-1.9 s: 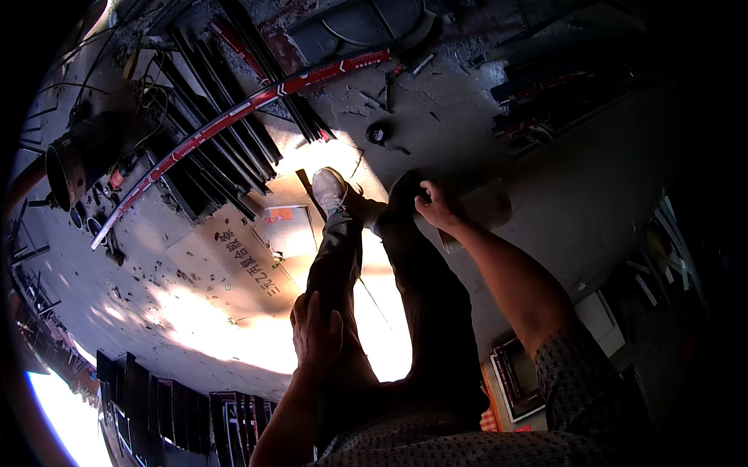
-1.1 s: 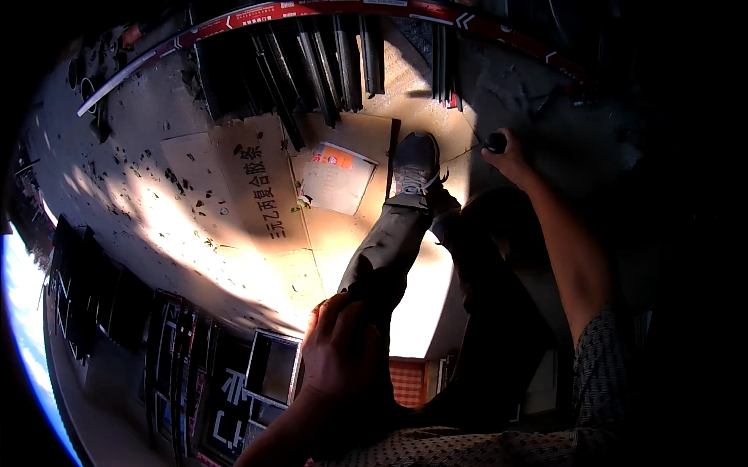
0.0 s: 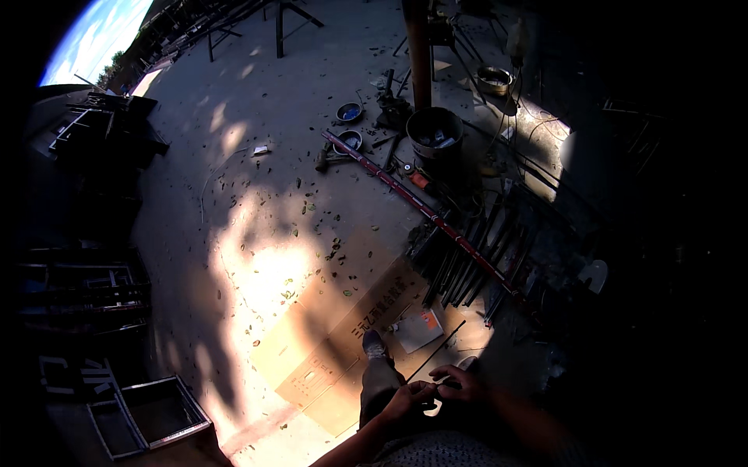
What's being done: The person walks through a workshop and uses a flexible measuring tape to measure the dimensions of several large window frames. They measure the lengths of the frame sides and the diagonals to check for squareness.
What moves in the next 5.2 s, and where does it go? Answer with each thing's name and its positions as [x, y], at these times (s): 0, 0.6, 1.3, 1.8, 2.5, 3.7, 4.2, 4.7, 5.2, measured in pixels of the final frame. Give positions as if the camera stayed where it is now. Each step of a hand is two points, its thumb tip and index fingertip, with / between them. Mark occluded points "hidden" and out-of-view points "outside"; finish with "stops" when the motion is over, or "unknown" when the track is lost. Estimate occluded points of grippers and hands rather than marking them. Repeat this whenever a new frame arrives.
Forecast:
black tape measure with green blade: [445, 388] [281, 294] [246, 156] [213, 118] [235, 63] [220, 45] [209, 37] [214, 29] [220, 22]
left hand: [432, 384]/[435, 392] [234, 291]/[234, 299] [182, 184]/[188, 188] [192, 135]/[198, 137] [188, 97]/[191, 99] [201, 55]/[203, 57] [198, 47]/[199, 49] [205, 36]/[206, 37] [212, 29]/[212, 30]
right hand: [439, 391]/[431, 374] [302, 306]/[306, 300] [266, 173]/[272, 177] [220, 125]/[225, 127] [246, 73]/[250, 75] [221, 46]/[223, 48] [211, 40]/[213, 42] [215, 32]/[216, 33] [222, 25]/[223, 26]

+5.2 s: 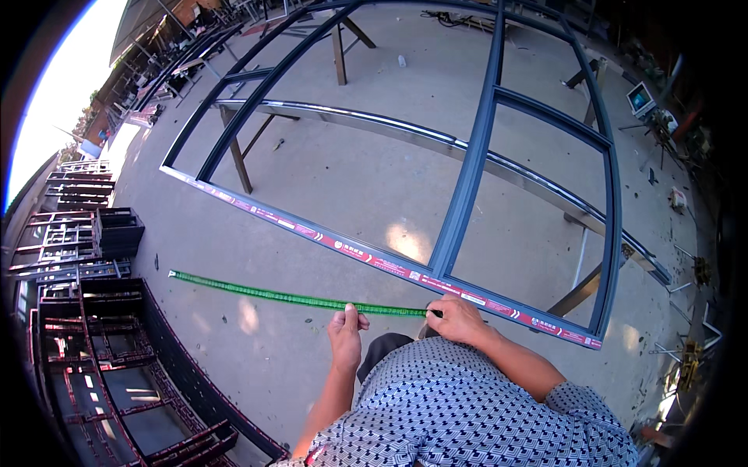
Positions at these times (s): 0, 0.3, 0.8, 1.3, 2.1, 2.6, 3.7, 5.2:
black tape measure with green blade: [434, 313] [461, 283] [444, 280] [410, 267] [407, 268] [407, 272] [447, 317] [447, 317]
left hand: [349, 306]/[359, 318] [322, 255]/[329, 266] [269, 221]/[271, 226] [257, 215]/[261, 219] [256, 214]/[258, 220] [252, 212]/[253, 216] [234, 202]/[233, 207] [235, 203]/[233, 207]
right hand: [430, 316]/[430, 313] [459, 286]/[461, 285] [463, 295]/[467, 295] [434, 286]/[438, 286] [428, 288]/[431, 286] [420, 288]/[423, 287] [446, 291]/[452, 292] [449, 294]/[458, 294]

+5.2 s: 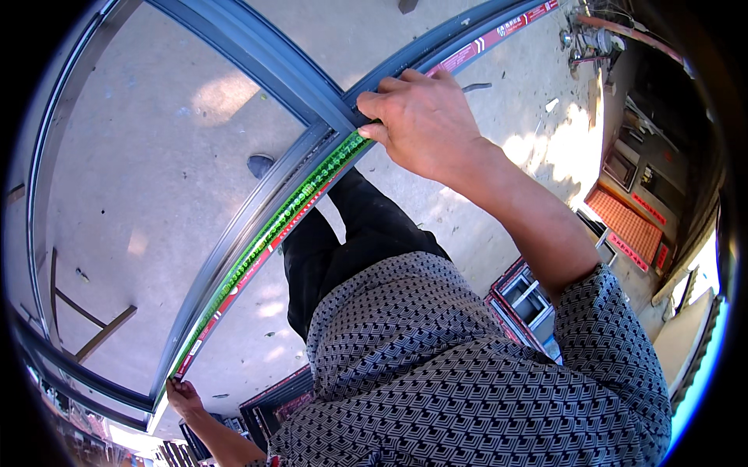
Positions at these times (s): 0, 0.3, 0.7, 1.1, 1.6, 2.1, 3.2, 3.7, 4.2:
black tape measure with green blade: [374, 123] [375, 116] [380, 106] [390, 92] [389, 83] [376, 131] [582, 132] [616, 71] outside
left hand: [164, 377]/[171, 381] [166, 376]/[172, 379] [164, 372]/[171, 376] [165, 372]/[171, 375] [164, 376]/[170, 379] [154, 423]/[155, 413] unknown
right hand: [374, 124]/[383, 111] [375, 122]/[383, 109] [378, 117]/[384, 101] [389, 104]/[398, 91] [392, 97]/[401, 84] [398, 158]/[416, 147] [545, 124]/[545, 132] [589, 68]/[589, 77] outside

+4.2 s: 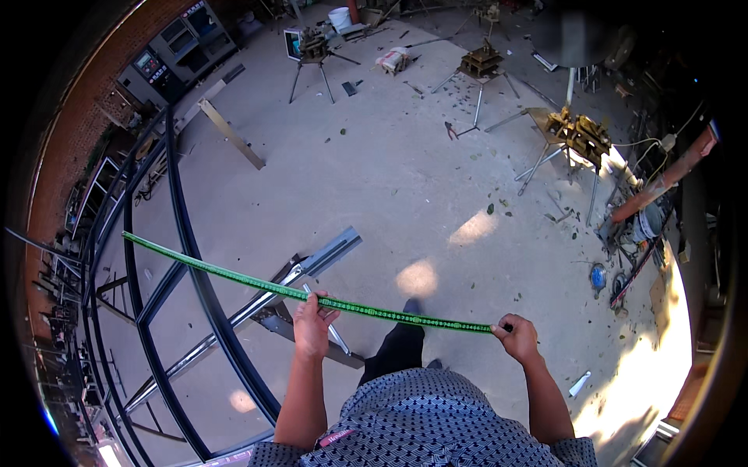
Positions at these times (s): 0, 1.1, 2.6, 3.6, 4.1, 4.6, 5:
black tape measure with green blade: [504, 328] [413, 81] [276, 33] [237, 44] [221, 42] [198, 54] [178, 73]
left hand: [311, 295]/[323, 295] [286, 120]/[293, 120] [215, 76]/[219, 75] [201, 78]/[204, 78] [192, 72]/[195, 72] [170, 89]/[172, 89] [160, 100]/[162, 100]
right hand: [494, 329]/[503, 328] [418, 102]/[425, 101] [282, 42]/[286, 41] [244, 51]/[247, 50] [228, 48]/[229, 47] [206, 60]/[207, 59] [185, 78]/[187, 77]

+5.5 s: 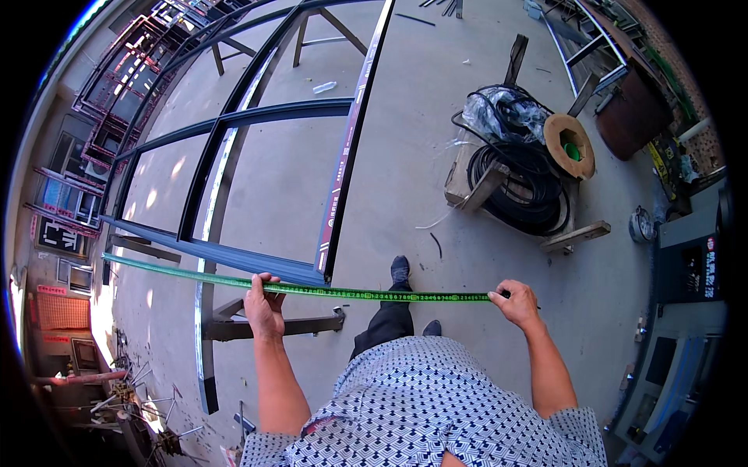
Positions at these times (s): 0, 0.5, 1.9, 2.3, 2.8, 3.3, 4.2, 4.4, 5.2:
black tape measure with green blade: [501, 294] [477, 162] [415, 8] outside outside outside outside outside outside
left hand: [253, 277]/[265, 277] [253, 173]/[263, 173] [283, 72]/[289, 72] [292, 63]/[296, 64] [364, 52]/[365, 56] [378, 45]/[381, 46] [381, 49]/[384, 49] [382, 51]/[386, 48] [379, 61]/[386, 59]
right hand: [493, 295]/[501, 295] [479, 185]/[487, 185] [418, 18]/[424, 18] [406, 5]/[410, 4] outside stops

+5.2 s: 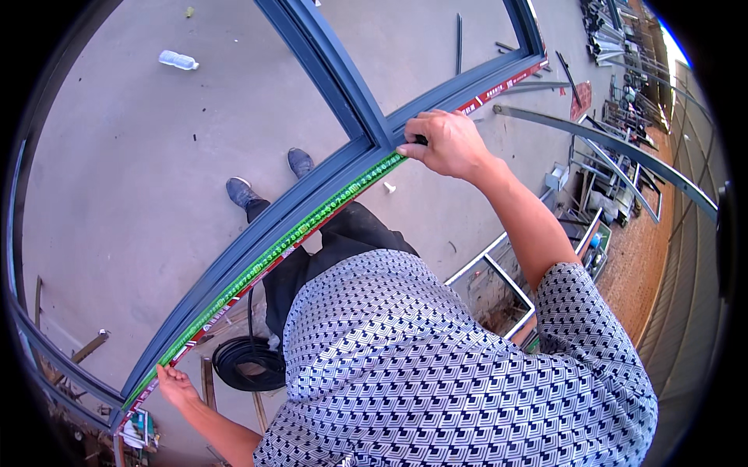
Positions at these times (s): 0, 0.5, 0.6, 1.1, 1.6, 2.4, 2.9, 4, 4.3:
black tape measure with green blade: [415, 142] [400, 147] [397, 148] [389, 148] [386, 147] [379, 147] [373, 150] [329, 210] [275, 291]
left hand: [155, 364]/[164, 369] [145, 372]/[155, 377] [144, 373]/[153, 379] [143, 373]/[152, 378] [143, 369]/[152, 374] [139, 368]/[147, 374] [142, 368]/[151, 369] [188, 411]/[187, 398] [182, 422]/[181, 409]
right hand: [408, 151]/[421, 142] [399, 150]/[414, 143] [398, 150]/[413, 143] [395, 149]/[408, 143] [393, 151]/[406, 142] [388, 151]/[400, 142] [385, 158]/[398, 150] [329, 191]/[341, 177] [286, 231]/[299, 216]

